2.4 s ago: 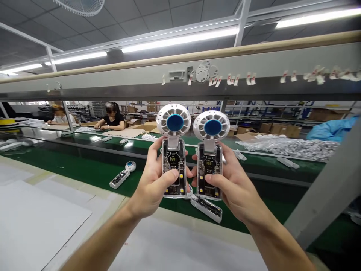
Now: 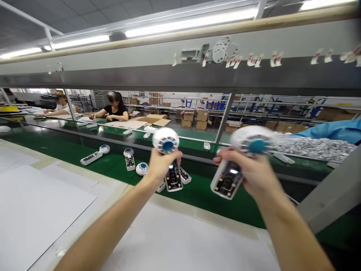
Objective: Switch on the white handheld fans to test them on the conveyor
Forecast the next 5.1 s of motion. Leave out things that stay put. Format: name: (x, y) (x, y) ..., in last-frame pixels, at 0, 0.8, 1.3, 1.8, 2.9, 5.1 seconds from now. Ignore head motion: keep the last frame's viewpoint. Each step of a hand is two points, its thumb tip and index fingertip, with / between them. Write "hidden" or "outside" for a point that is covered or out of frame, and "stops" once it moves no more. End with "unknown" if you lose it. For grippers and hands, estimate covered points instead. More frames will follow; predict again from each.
white handheld fan: (170, 160) (88, 147) stops
white handheld fan: (238, 163) (109, 153) stops
white handheld fan: (129, 159) (118, 151) (114, 157) (157, 127) hidden (148, 165)
white handheld fan: (150, 176) (133, 169) (142, 154) (216, 143) (223, 140) (195, 171)
left hand: (182, 153)/(177, 154) (135, 142)/(135, 141) (121, 150)/(122, 153) (158, 136)/(164, 131) (190, 157)/(178, 129) (163, 153)/(161, 152)
right hand: (218, 153)/(218, 153) (138, 180)/(141, 174) (143, 158)/(142, 163) (205, 157)/(206, 134) (210, 159)/(212, 127) (188, 163)/(190, 161)

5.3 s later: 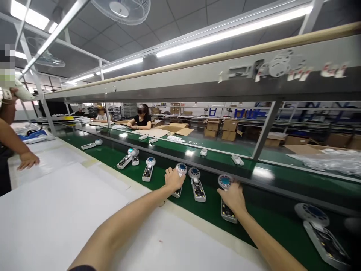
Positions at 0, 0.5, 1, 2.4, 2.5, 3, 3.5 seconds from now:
white handheld fan: (179, 180) (175, 168) stops
white handheld fan: (227, 198) (217, 193) stops
white handheld fan: (135, 157) (134, 153) (133, 156) hidden hidden (317, 164) (310, 161)
white handheld fan: (197, 184) (188, 177) (199, 166) (319, 170) (315, 168) (312, 169) (304, 170)
left hand: (185, 175)/(180, 171) (142, 158)/(138, 155) (138, 152)/(137, 153) (255, 177)/(222, 137) (254, 177)/(221, 136) (247, 180)/(216, 136) (246, 172)/(215, 137)
right hand: (220, 189)/(234, 181) (180, 184)/(189, 181) (192, 173)/(196, 169) (297, 190)/(290, 147) (293, 189)/(288, 148) (292, 193)/(283, 150) (287, 188)/(274, 151)

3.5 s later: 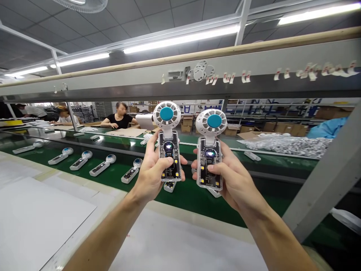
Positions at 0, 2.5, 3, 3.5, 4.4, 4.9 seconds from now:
white handheld fan: (169, 141) hidden hidden hidden (89, 167) (89, 167)
white handheld fan: (210, 149) hidden hidden hidden hidden (123, 171)
white handheld fan: hidden hidden hidden (172, 139) (167, 143) (162, 144)
white handheld fan: hidden hidden hidden (235, 138) (202, 144) (199, 145)

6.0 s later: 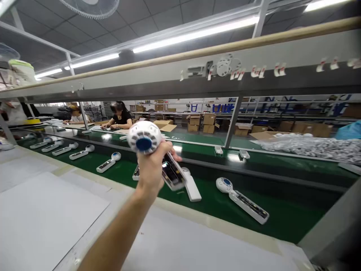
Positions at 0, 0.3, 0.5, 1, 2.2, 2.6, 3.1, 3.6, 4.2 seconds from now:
white handheld fan: (158, 154) (167, 155) (188, 170) (190, 179) (123, 165) stops
white handheld fan: hidden hidden (250, 171) (244, 196) (175, 179) stops
white handheld fan: (191, 184) (191, 184) (191, 184) (191, 184) (191, 145) (230, 143) (220, 145) hidden hidden
white handheld fan: (243, 200) (243, 200) (243, 200) (243, 200) (260, 156) hidden hidden hidden hidden
left hand: (173, 141)/(167, 146) (185, 149)/(178, 149) (201, 163)/(192, 160) (193, 169)/(187, 164) (187, 151)/(185, 140) (214, 162)/(191, 129) (211, 162)/(190, 128) (208, 167)/(187, 128) (209, 162)/(187, 130)

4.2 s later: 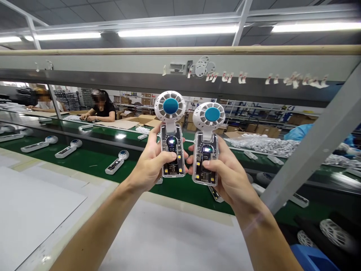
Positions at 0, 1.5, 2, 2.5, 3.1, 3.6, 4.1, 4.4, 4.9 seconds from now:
white handheld fan: hidden (154, 149) (162, 168) (141, 166) stops
white handheld fan: hidden hidden (210, 184) (185, 184) stops
white handheld fan: (215, 193) (215, 193) (215, 193) (180, 176) (186, 157) (205, 137) (184, 133) stops
white handheld fan: (281, 193) (281, 193) (281, 193) (282, 184) (283, 168) (224, 133) (214, 134) (216, 137) (215, 139)
left hand: (181, 153)/(167, 125) (167, 142)/(159, 142) (161, 164)/(158, 161) (173, 174)/(168, 171) (166, 155)/(168, 155) (190, 153)/(178, 133) (186, 150)/(177, 129) (184, 151)/(172, 124) (184, 153)/(172, 125)

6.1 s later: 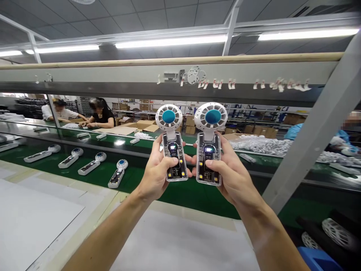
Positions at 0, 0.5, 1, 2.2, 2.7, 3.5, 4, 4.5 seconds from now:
white handheld fan: (172, 143) (154, 157) (143, 159) (180, 166) (189, 183) stops
white handheld fan: hidden hidden hidden hidden (198, 167) (176, 177) stops
white handheld fan: (238, 183) (238, 183) (238, 183) (238, 183) (131, 159) (149, 147) (197, 164) (195, 164)
left hand: (182, 158)/(171, 134) (173, 148)/(164, 148) (148, 139)/(145, 143) (192, 166)/(178, 155) (146, 152)/(144, 151) (151, 152)/(154, 151) (215, 183)/(199, 153) (207, 181)/(197, 153)
right hand: (204, 158)/(208, 129) (206, 158)/(207, 155) unknown

